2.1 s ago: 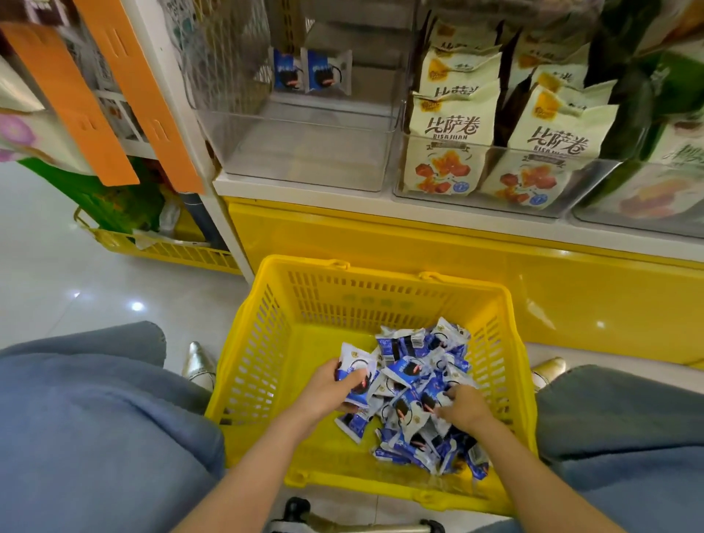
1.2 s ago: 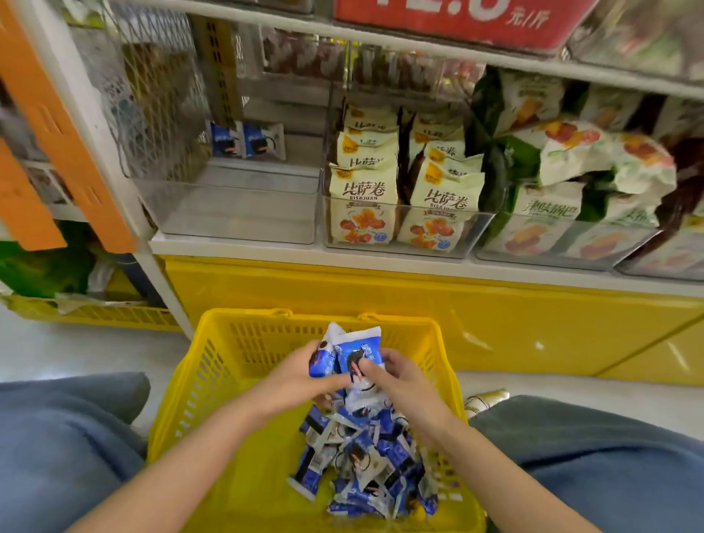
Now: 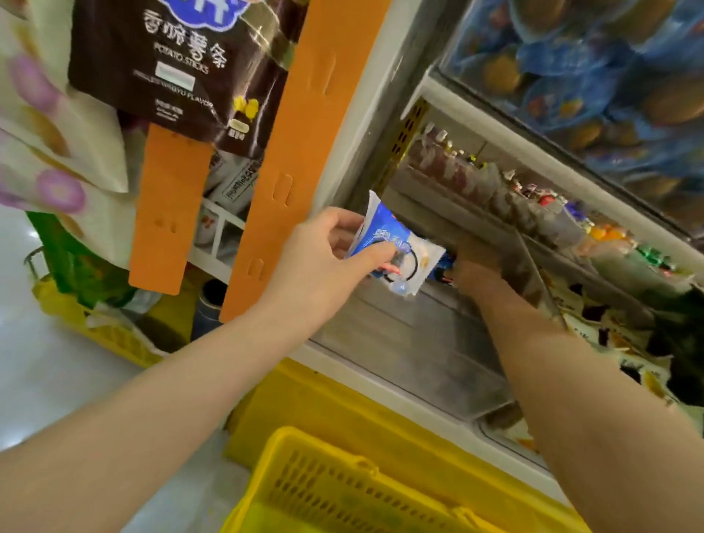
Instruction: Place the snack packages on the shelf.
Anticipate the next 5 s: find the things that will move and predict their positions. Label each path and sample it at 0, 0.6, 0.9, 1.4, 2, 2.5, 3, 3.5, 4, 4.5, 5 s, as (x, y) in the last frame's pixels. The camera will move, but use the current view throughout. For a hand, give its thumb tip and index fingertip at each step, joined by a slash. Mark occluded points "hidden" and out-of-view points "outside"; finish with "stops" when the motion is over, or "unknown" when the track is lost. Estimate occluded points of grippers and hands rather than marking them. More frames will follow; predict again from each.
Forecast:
blue and white cookie packet: (394, 248) (396, 266) (401, 293) (448, 333) (392, 244) (377, 239) stops
left hand: (397, 242)/(378, 217) (394, 254)/(388, 228) (406, 285)/(393, 268) (419, 293)/(431, 306) (393, 308)/(381, 312) (381, 308)/(371, 315) (383, 310)/(385, 293) (338, 477)/(339, 461) (235, 517)/outside outside/(230, 506) outside
right hand: (445, 264)/(456, 255) (438, 232)/(441, 234) (405, 298)/(398, 275) (452, 353)/(457, 326) (397, 243)/(402, 231) (381, 233)/(388, 227) (449, 323)/(432, 303) outside outside outside outside

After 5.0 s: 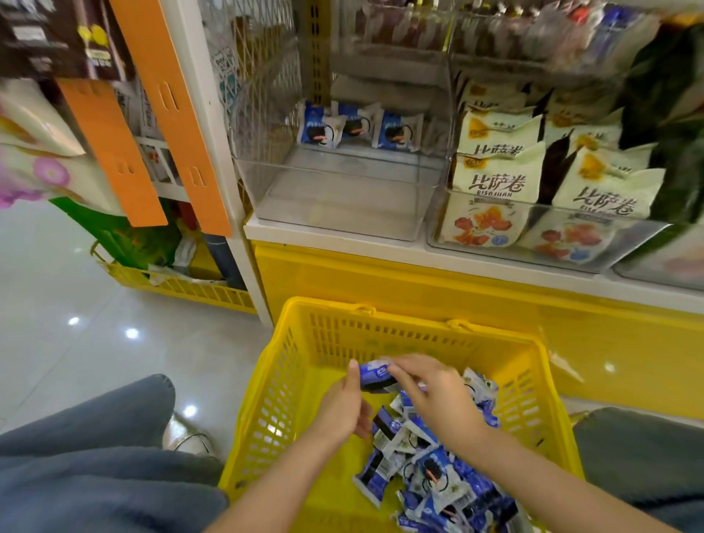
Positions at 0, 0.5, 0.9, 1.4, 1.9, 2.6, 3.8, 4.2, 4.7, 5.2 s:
blue and white cookie packet: (378, 375) (358, 381) (356, 397) (355, 407) (334, 362) (319, 254) (269, 178) (304, 187) (319, 180) (342, 193)
blue and white cookie packet: hidden (413, 394) (424, 426) (409, 383) (362, 351) (358, 230) (351, 129) stops
left hand: (354, 359)/(374, 385) (368, 372)/(363, 365) (366, 382)/(359, 374) (366, 390)/(356, 387) (361, 347)/(355, 329) (319, 223)/(318, 226) (232, 137)/(233, 144) (284, 168)/(282, 166) (287, 141)/(295, 142) (303, 149)/(311, 158)
right hand: (385, 369)/(378, 363) (419, 387)/(408, 378) (412, 436)/(425, 400) (402, 381)/(405, 386) (371, 348)/(359, 327) (344, 234)/(347, 214) (352, 129)/(355, 115) (304, 92)/(304, 98) (318, 181)/(315, 164) (312, 200)/(319, 166)

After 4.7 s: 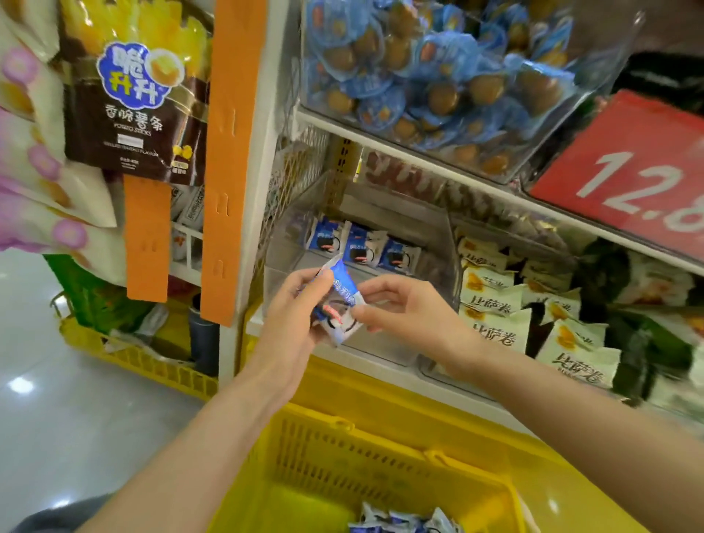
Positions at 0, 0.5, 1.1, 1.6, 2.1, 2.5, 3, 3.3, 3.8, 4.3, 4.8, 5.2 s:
blue and white cookie packet: (338, 299) (357, 316) (396, 262) stops
blue and white cookie packet: hidden hidden hidden hidden hidden hidden hidden outside (355, 527) outside outside outside
left hand: (331, 273)/(336, 275) (347, 286)/(351, 295) (328, 283)/(335, 285) (322, 283)/(326, 290) (320, 284)/(324, 290) (324, 314)/(327, 291) (236, 446)/(220, 430) (237, 466)/(231, 481) (238, 478)/(239, 452) outside/(325, 518) outside outside
right hand: (348, 311)/(347, 294) (343, 329)/(352, 298) (384, 261)/(396, 249) (392, 262)/(398, 247) (362, 229)/(373, 244) (379, 334)/(374, 299) outside/(391, 508) outside/(384, 512) (357, 504)/(359, 512) (369, 510)/(359, 518) outside outside

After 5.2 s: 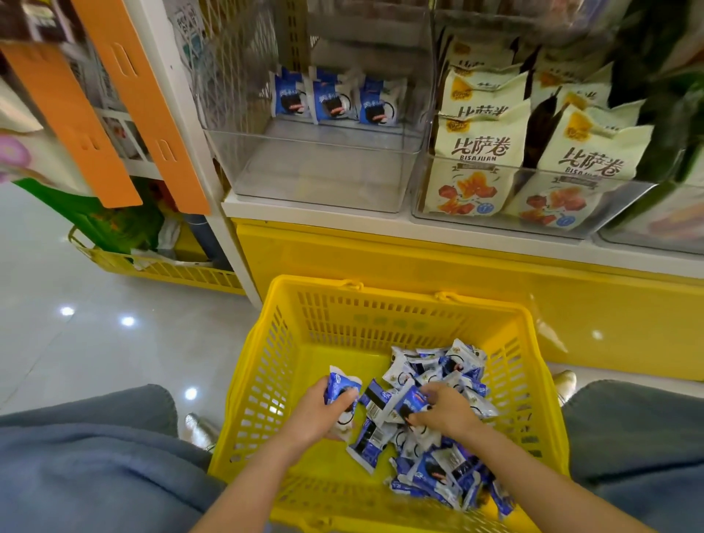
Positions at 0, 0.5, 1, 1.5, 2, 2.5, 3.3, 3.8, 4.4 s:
blue and white cookie packet: (342, 400) (302, 306) (234, 192) (198, 158) (194, 154) (233, 167) (322, 95) (345, 107) (337, 107)
blue and white cookie packet: (407, 404) (348, 336) (318, 110) (294, 103) stops
left hand: (357, 387)/(353, 385) (324, 302)/(319, 287) (231, 160)/(237, 158) (184, 139)/(192, 128) (178, 131)/(186, 121) (225, 149)/(227, 142) (259, 116)/(252, 96) (260, 123)/(273, 139) (262, 125)/(275, 130)
right hand: (406, 415)/(417, 386) (348, 335)/(347, 313) (321, 107)/(326, 91) (291, 105)/(299, 88) (284, 92)/(292, 66) (252, 159)/(250, 142) (318, 95)/(326, 83) (339, 109)/(344, 87) (305, 66)/(311, 67)

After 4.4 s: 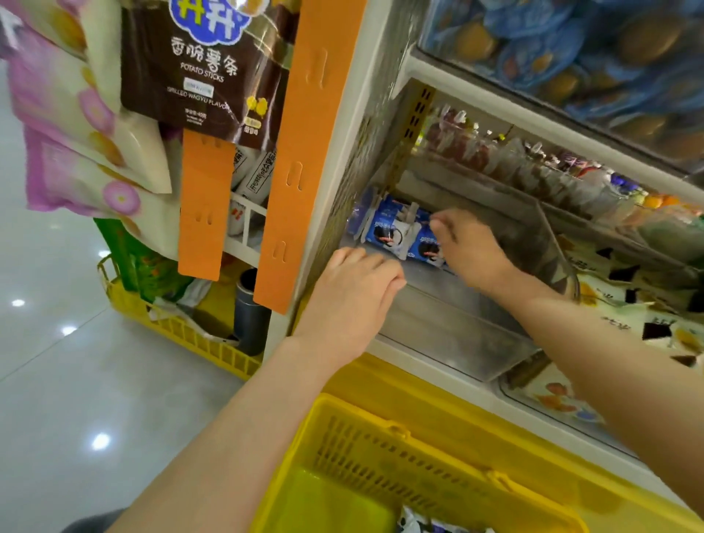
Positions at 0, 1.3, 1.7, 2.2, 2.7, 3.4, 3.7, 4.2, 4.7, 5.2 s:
blue and white cookie packet: hidden hidden outside outside outside outside outside (438, 439) (380, 316) (334, 285)
blue and white cookie packet: hidden hidden hidden hidden outside outside outside (484, 472) (481, 258) (384, 240)
left hand: (403, 273)/(405, 275) (286, 471)/(277, 474) (288, 477)/(283, 432) outside outside outside outside (495, 492)/(467, 412) (398, 310)/(390, 281) (353, 278)/(343, 255)
right hand: (434, 218)/(431, 215) outside outside outside outside outside outside (477, 486)/(485, 450) (466, 263)/(489, 244) (376, 242)/(390, 225)

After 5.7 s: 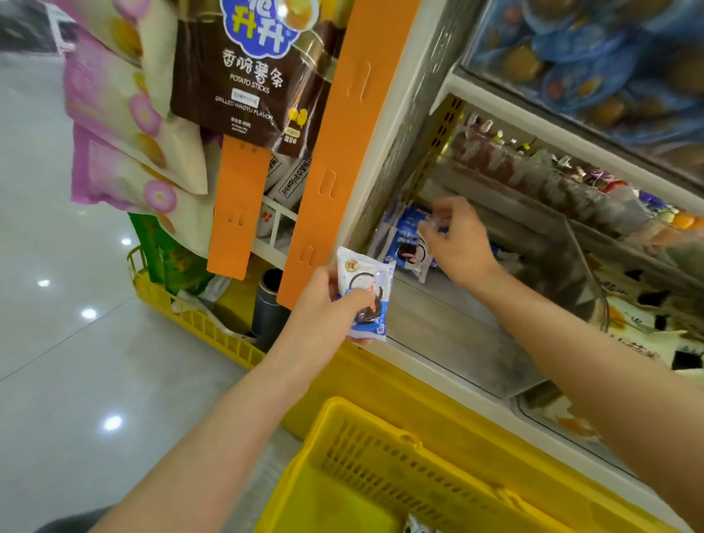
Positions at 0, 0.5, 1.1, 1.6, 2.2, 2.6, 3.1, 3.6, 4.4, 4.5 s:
blue and white cookie packet: (364, 293) (439, 341) (495, 352) (498, 280) (491, 275) (496, 279) stops
left hand: (373, 285)/(364, 267) (446, 365)/(450, 329) (484, 330)/(496, 308) (441, 287)/(426, 301) (438, 287)/(426, 297) (432, 324)/(421, 294) (298, 464)/(287, 459) (297, 473)/(289, 483) (364, 519)/outside (382, 532)/outside
right hand: (420, 221)/(433, 203) (439, 349)/(444, 320) (478, 349)/(488, 311) (490, 277)/(500, 264) (488, 263)/(499, 249) (501, 398)/(493, 336) outside outside outside outside

